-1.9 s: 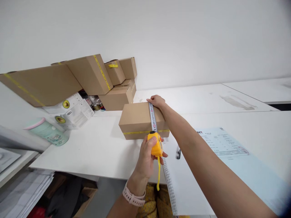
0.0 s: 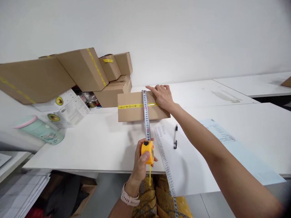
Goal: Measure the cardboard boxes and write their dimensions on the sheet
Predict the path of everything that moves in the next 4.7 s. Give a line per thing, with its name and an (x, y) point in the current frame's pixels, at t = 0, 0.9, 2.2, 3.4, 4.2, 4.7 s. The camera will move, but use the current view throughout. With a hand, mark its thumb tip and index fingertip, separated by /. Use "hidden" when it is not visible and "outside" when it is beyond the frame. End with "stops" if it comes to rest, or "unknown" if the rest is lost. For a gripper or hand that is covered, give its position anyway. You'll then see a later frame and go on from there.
small cardboard box with yellow tape: (143, 107) (143, 106) (143, 106) (147, 117) stops
yellow tape measure: (147, 152) (153, 149) (153, 149) (164, 201) (134, 136) (135, 109)
black and clear pen: (176, 137) (176, 137) (176, 137) (176, 137) (176, 141) (199, 135)
left hand: (149, 151)/(149, 142) (157, 151)/(152, 140) (156, 152)/(152, 140) outside/(160, 177) (141, 142)/(128, 125) (139, 112)/(135, 103)
right hand: (155, 93)/(147, 87) (151, 95)/(143, 90) (151, 95)/(143, 90) (181, 118)/(171, 127) (174, 131)/(175, 130) (192, 130)/(187, 129)

